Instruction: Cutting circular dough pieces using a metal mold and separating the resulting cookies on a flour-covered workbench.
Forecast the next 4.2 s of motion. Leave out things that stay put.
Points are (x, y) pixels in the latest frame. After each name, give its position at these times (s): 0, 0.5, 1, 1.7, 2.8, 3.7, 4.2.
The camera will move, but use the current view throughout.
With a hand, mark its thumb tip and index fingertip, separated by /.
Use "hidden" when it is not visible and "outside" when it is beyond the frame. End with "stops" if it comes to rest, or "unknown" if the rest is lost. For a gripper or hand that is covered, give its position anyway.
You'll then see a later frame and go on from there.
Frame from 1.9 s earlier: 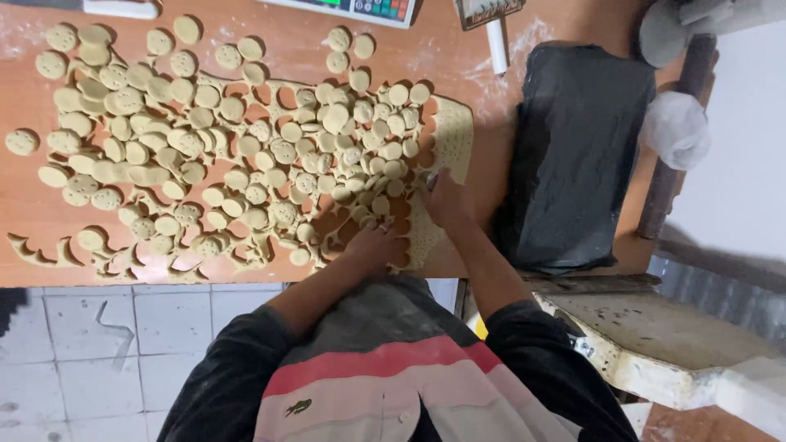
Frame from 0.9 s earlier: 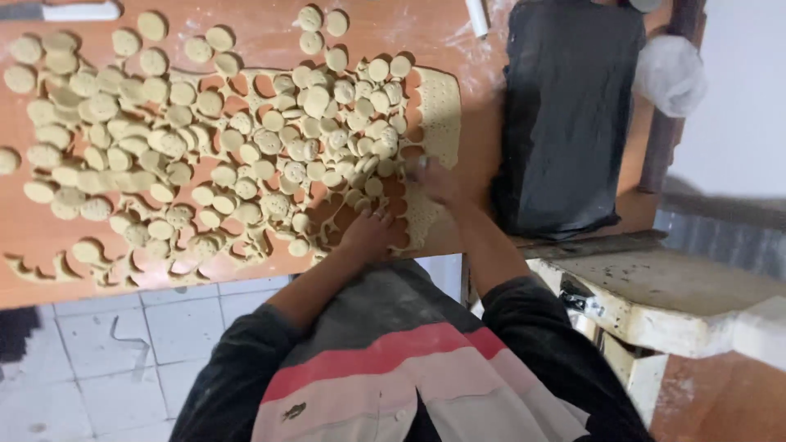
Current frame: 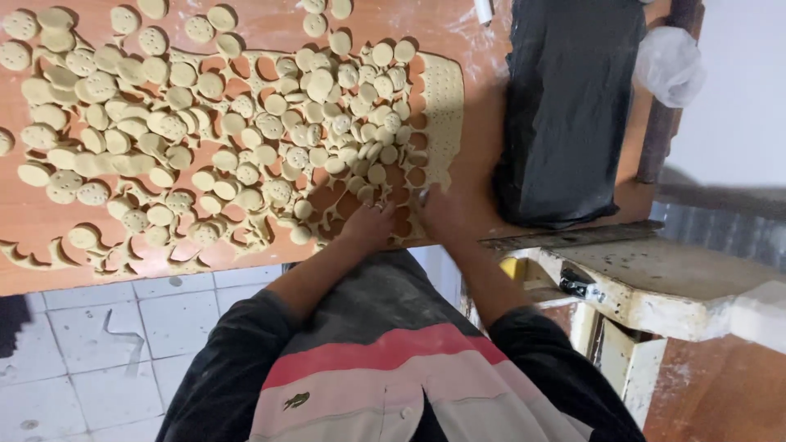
small metal round cutter: (422, 194) (436, 198) (450, 199) (438, 60) (446, 82) (436, 123) (442, 145)
left hand: (385, 232)/(386, 216) (384, 229)/(380, 216) (382, 231)/(378, 219) (414, 227)/(408, 214) (400, 223)/(400, 221) (408, 226)/(405, 215) (398, 221)/(403, 211)
right hand: (421, 205)/(426, 198) (427, 195)/(437, 193) (443, 191)/(446, 208) (421, 59)/(447, 50) (447, 71)/(444, 89) (426, 125)/(449, 119) (431, 138)/(454, 131)

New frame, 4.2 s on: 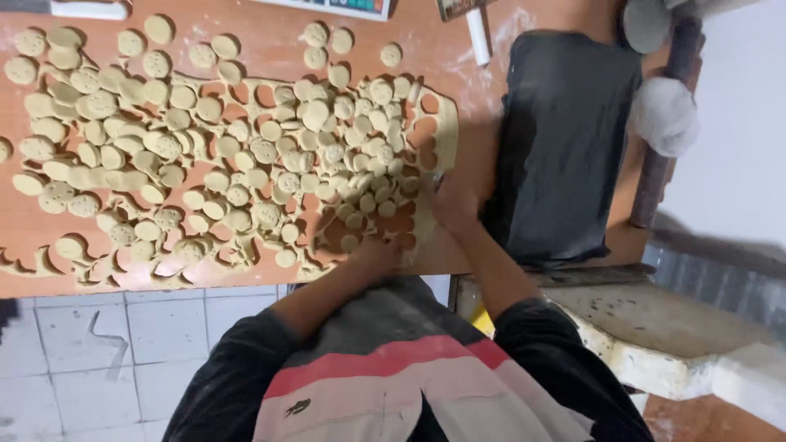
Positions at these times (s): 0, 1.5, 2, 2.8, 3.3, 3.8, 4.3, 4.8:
small metal round cutter: (437, 182) (452, 213) (474, 164) (464, 95) (465, 116) (447, 141) (452, 161) (466, 170)
left hand: (388, 252)/(394, 242) (382, 268)/(393, 254) (389, 253)/(388, 241) (394, 249)/(392, 239) (396, 247)/(392, 242) (392, 259)/(394, 243) (389, 250)/(395, 233) (386, 258)/(382, 247)
right hand: (427, 175)/(451, 170) (452, 195)/(441, 219) (451, 163)/(467, 156) (450, 99)/(468, 96) (451, 118)/(459, 111) (440, 139)/(458, 153) (448, 167)/(462, 163) (472, 160)/(467, 185)

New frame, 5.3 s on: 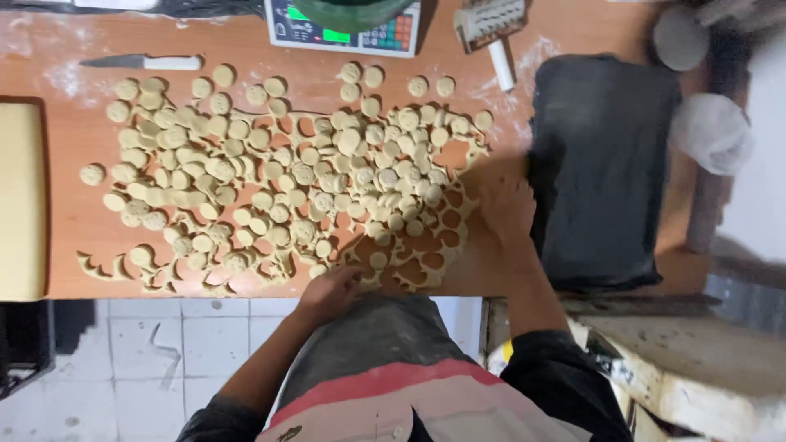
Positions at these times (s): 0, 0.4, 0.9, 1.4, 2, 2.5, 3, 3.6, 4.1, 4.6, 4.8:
small white-handled knife: (145, 61) (145, 61) (145, 61) (211, 52) outside stops
pair of round dough pieces: hidden hidden hidden hidden (130, 30) (87, 9) stops
left hand: (360, 286)/(360, 275) (349, 242)/(346, 234) (303, 205)/(298, 195) (207, 105)/(202, 83) (177, 87)/(183, 67) (172, 128)/(180, 119) (228, 121)/(222, 110) (207, 103)/(208, 89) (215, 155)/(216, 145) (220, 159)/(216, 135) (191, 145)/(181, 130)
right hand: (480, 191)/(504, 186) (426, 94)/(443, 81) (360, 105)/(370, 87) (258, 91)/(251, 70) (230, 132)/(223, 111) (284, 119)/(282, 108) (271, 139)/(282, 134) (272, 97)/(285, 94) (264, 103)/(276, 95) (245, 124)/(257, 129) (223, 105)/(218, 99)

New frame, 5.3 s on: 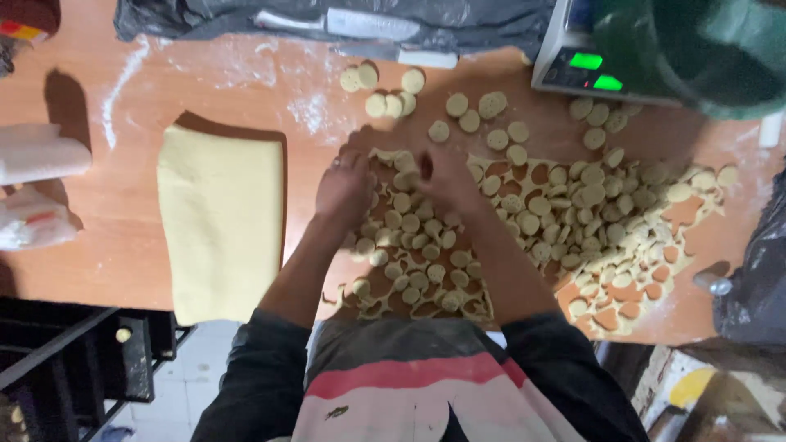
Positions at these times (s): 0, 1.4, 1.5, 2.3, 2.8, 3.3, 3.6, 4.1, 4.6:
left hand: (375, 176)/(369, 153) (347, 203)/(348, 194) (345, 217)/(342, 197) (372, 216)/(381, 200) (353, 232)/(346, 218) (345, 248)/(334, 233) (368, 210)/(364, 189) (360, 178)/(355, 161) (377, 195)/(382, 174)
right hand: (415, 182)/(417, 165) (443, 137)/(458, 124) (422, 162)/(433, 176) (399, 233)/(391, 215) (378, 243)/(381, 227) (379, 249)/(383, 238) (363, 245)/(371, 237) (390, 209)/(391, 182) (437, 215)/(421, 200)

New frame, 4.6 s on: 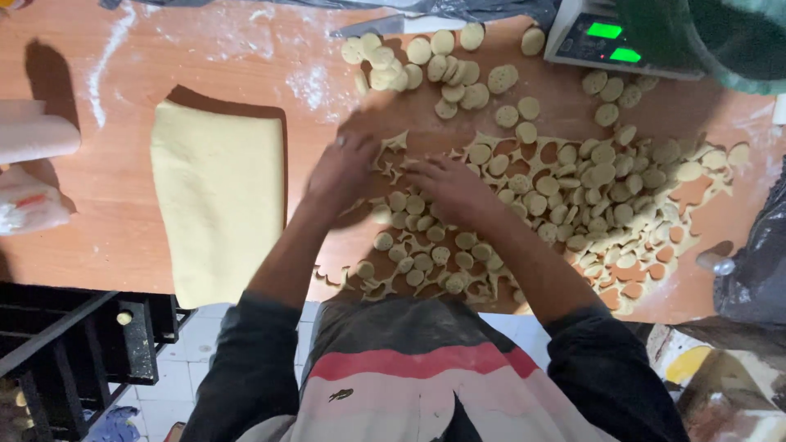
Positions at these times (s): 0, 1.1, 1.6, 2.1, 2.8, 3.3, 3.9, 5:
left hand: (373, 174)/(379, 152) (374, 223)/(367, 202) (381, 214)/(384, 203) (372, 224)/(376, 211) (421, 196)/(416, 186) (416, 218)/(416, 199) (435, 187)/(438, 161) (440, 186)/(441, 168)
right hand: (435, 195)/(419, 179) (419, 209)/(422, 198) (408, 225)/(398, 211) (424, 143)/(417, 128) (459, 210)/(443, 194) (472, 116)/(489, 95) (472, 124)/(479, 102) (451, 101)/(456, 96)

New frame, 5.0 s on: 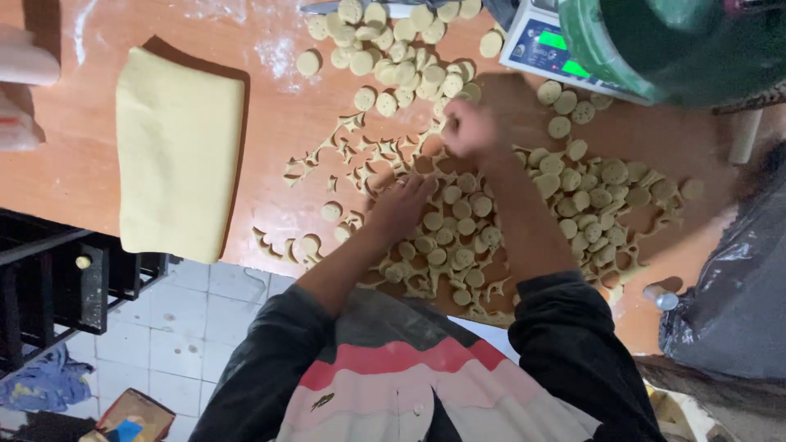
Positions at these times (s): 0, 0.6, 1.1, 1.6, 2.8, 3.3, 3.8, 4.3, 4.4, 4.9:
left hand: (422, 200)/(425, 183) (401, 214)/(404, 191) (397, 225)/(394, 209) (369, 227)/(367, 211) (398, 253)/(402, 242) (400, 257)/(404, 245) (411, 177)/(409, 167) (391, 108)/(397, 83) (382, 120)/(380, 109) (362, 210)/(367, 183)
right hand: (443, 117)/(449, 113) (455, 211)/(456, 200) (423, 201)/(428, 184) (387, 227)/(388, 206) (419, 273)/(428, 244) (420, 267)/(433, 246) (406, 275)/(412, 254) (475, 135)/(485, 117) (492, 86)/(497, 72) (428, 189)/(432, 170)

